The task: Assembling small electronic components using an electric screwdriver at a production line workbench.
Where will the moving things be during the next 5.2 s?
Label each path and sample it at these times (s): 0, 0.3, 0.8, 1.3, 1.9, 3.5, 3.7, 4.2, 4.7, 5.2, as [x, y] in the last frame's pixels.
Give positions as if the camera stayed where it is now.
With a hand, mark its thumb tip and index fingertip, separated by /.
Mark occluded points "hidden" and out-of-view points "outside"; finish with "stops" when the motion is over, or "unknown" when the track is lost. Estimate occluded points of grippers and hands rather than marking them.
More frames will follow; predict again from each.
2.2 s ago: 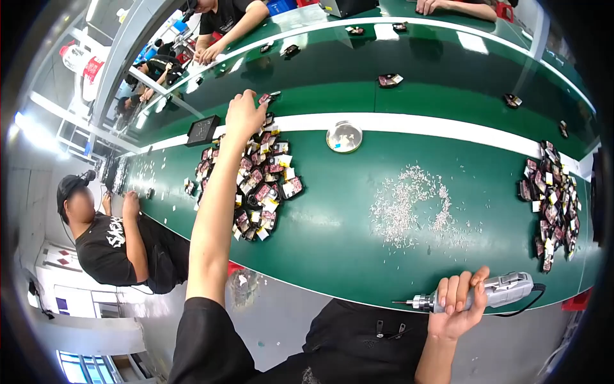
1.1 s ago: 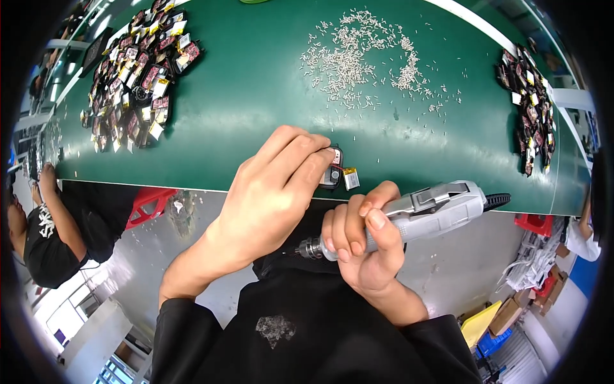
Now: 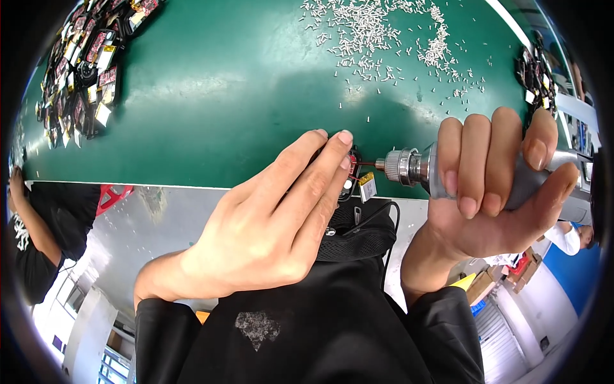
silver electric screwdriver: [504, 175] [496, 173] [545, 219] [499, 186] [502, 195] [514, 233] [517, 212] [491, 193] [497, 185] [480, 205]
small black electronic module with battery: [350, 173] [347, 168] [257, 110] hidden hidden hidden hidden hidden hidden hidden
tiny silver screw: hidden hidden hidden hidden hidden [390, 205] [396, 195] [374, 200] [360, 215] [346, 230]
left hand: [308, 192]/[334, 155] [308, 187]/[331, 152] [227, 137]/[247, 90] [195, 18]/outside [265, 1]/outside [383, 194]/[368, 201] [376, 161]/[363, 151] unknown
right hand: [581, 179]/[539, 167] [555, 152]/[497, 150] [573, 229]/[557, 208] [512, 172]/[499, 172] [507, 182]/[500, 186] [557, 226]/[553, 227] [560, 207]/[557, 204] [500, 173]/[488, 177] [502, 173]/[491, 173] [495, 188]/[485, 191]

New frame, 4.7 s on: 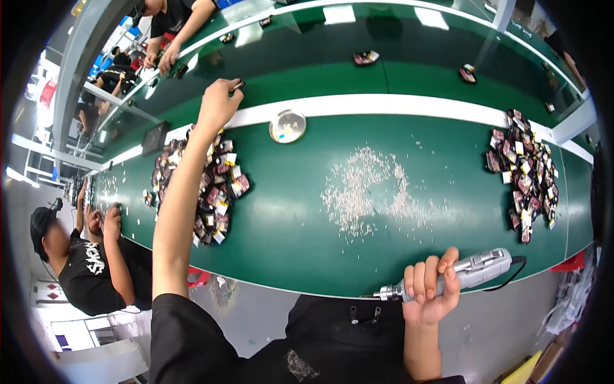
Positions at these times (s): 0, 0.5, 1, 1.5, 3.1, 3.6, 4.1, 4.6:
silver electric screwdriver: [451, 276] [431, 293] [385, 308] [406, 296] [431, 285] [447, 277] [447, 283] [450, 295]
small black electronic module with battery: [236, 86] [337, 278] [350, 279] [353, 284] [315, 271] [233, 210] hidden hidden
tiny silver screw: [354, 306] [346, 314] [343, 305] [340, 294] hidden hidden hidden hidden
left hand: [237, 90]/[238, 79] [317, 288]/[335, 271] [331, 291]/[338, 277] [328, 296]/[338, 277] [302, 280]/[311, 262] [253, 206]/[252, 189] [292, 233]/[300, 220] [340, 289]/[334, 290]
right hand: [453, 266]/[445, 269] [441, 279]/[432, 283] [365, 299]/[359, 298] [452, 287]/[416, 288] [450, 287]/[433, 269] [451, 263]/[441, 269] [451, 270]/[442, 274] [474, 276]/[462, 279]

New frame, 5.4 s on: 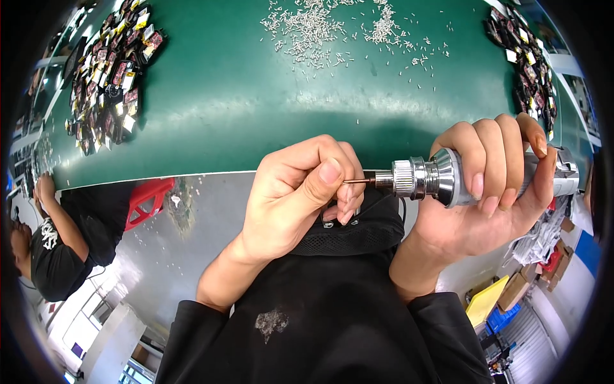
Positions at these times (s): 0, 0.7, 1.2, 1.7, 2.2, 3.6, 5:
silver electric screwdriver: [491, 177] [492, 175] [481, 152] [475, 147] [475, 143] [384, 179] [449, 78]
small black electronic module with battery: hidden hidden hidden outside [227, 29] [317, 146] [319, 147]
tiny silver screw: [345, 181] [358, 173] [351, 161] [347, 166] [347, 163] hidden hidden
left hand: [329, 158]/[340, 193] [352, 161]/[347, 175] [172, 24]/[172, 33] outside [211, 60]/[235, 22] [292, 169]/[300, 133] [296, 183]/[302, 144]
right hand: [556, 159]/[542, 151] [548, 159]/[536, 152] [496, 128]/[485, 129] [478, 128]/[466, 134] [488, 122]/[477, 126] [352, 178]/[348, 169] [332, 121]/[364, 114]

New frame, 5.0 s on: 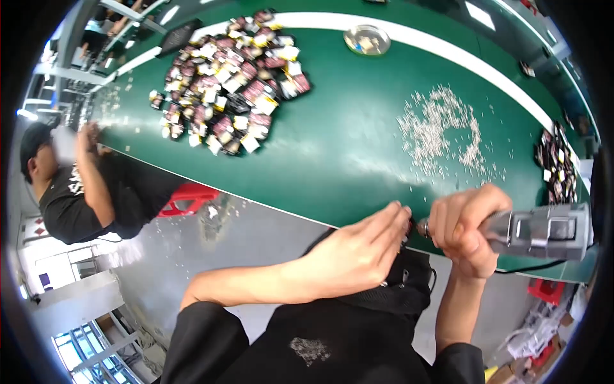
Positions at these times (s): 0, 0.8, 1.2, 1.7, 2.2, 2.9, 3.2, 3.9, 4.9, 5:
silver electric screwdriver: [508, 231] [506, 248] [506, 250] [504, 251] [512, 265] [518, 274] [515, 281] [513, 284] [529, 276] [531, 271]
left hand: [382, 250]/[398, 224] [378, 138]/[389, 128] [378, 132]/[390, 127] [384, 176]/[386, 178] [416, 243]/[414, 238] [390, 261]/[398, 252] [403, 246]/[407, 238] [409, 249]/[405, 246] [414, 288]/[411, 287] [407, 248]/[403, 253]
right hand: [464, 240]/[467, 232] [512, 237]/[502, 239] [511, 240]/[503, 241] [515, 236]/[507, 237] [545, 256]/[539, 251] [551, 267]/[547, 262] [545, 274]/[541, 271] [540, 274]/[538, 275] [547, 265]/[542, 264] [553, 261]/[549, 260]

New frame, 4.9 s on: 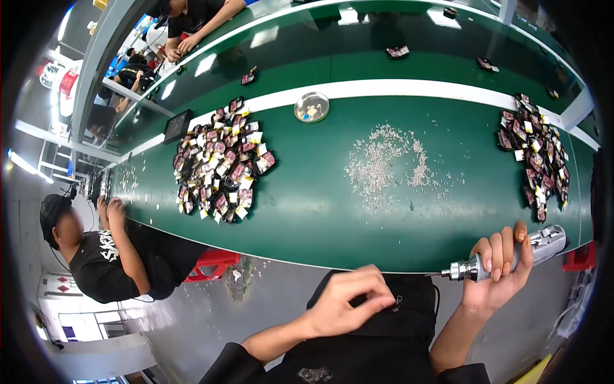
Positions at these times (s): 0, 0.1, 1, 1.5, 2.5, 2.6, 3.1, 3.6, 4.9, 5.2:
silver electric screwdriver: [511, 255] [508, 250] [476, 252] [481, 257] [475, 239] [474, 237] [465, 242] [409, 275] [418, 222] [413, 214]
small black electronic module with battery: [249, 77] [249, 77] hidden hidden [219, 82] [218, 85] [337, 212] [363, 243] [353, 235] [352, 238]
tiny silver screw: hidden hidden [386, 266] [400, 267] [389, 255] [389, 257] [378, 264] hidden hidden hidden
left hand: [388, 298]/[385, 297] [363, 263]/[364, 269] [378, 252]/[384, 276] [395, 262]/[394, 271] [224, 85]/[209, 84] [225, 88]/[212, 88] [328, 241]/[344, 211] [359, 255]/[370, 234] [359, 260]/[364, 241] [353, 263]/[365, 238]
right hand: [530, 235]/[523, 237] [533, 228]/[526, 229] [517, 228]/[506, 225] [516, 236]/[506, 234] [482, 222]/[474, 228] [480, 222]/[473, 227] [479, 224]/[470, 229] [388, 270]/[382, 272] [447, 191]/[426, 211] [410, 206]/[409, 212]

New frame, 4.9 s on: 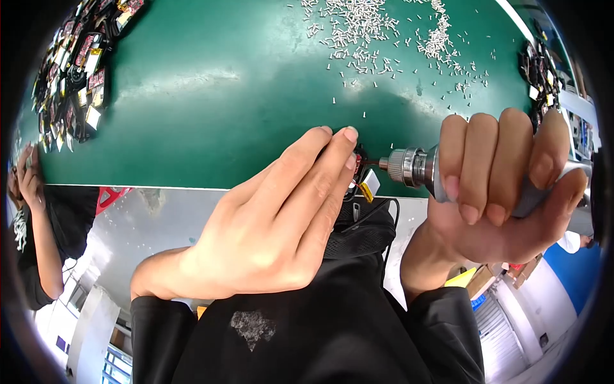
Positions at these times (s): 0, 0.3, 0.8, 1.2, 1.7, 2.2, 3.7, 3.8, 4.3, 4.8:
silver electric screwdriver: [504, 178] [557, 206] [529, 219] [503, 198] [510, 197] [505, 202] [508, 244] [508, 244] [511, 252] [523, 221]
tiny silver screw: hidden hidden hidden hidden hidden hidden [386, 243] [388, 244] [392, 229] [406, 202]
right hand: [586, 180]/[545, 182] [578, 203]/[531, 176] [546, 214]/[533, 205] [518, 186]/[505, 186] [519, 184]/[508, 186] [520, 183]/[511, 186] [563, 249]/[557, 241] [563, 248]/[556, 241] [561, 259]/[552, 254] [560, 218]/[556, 216]

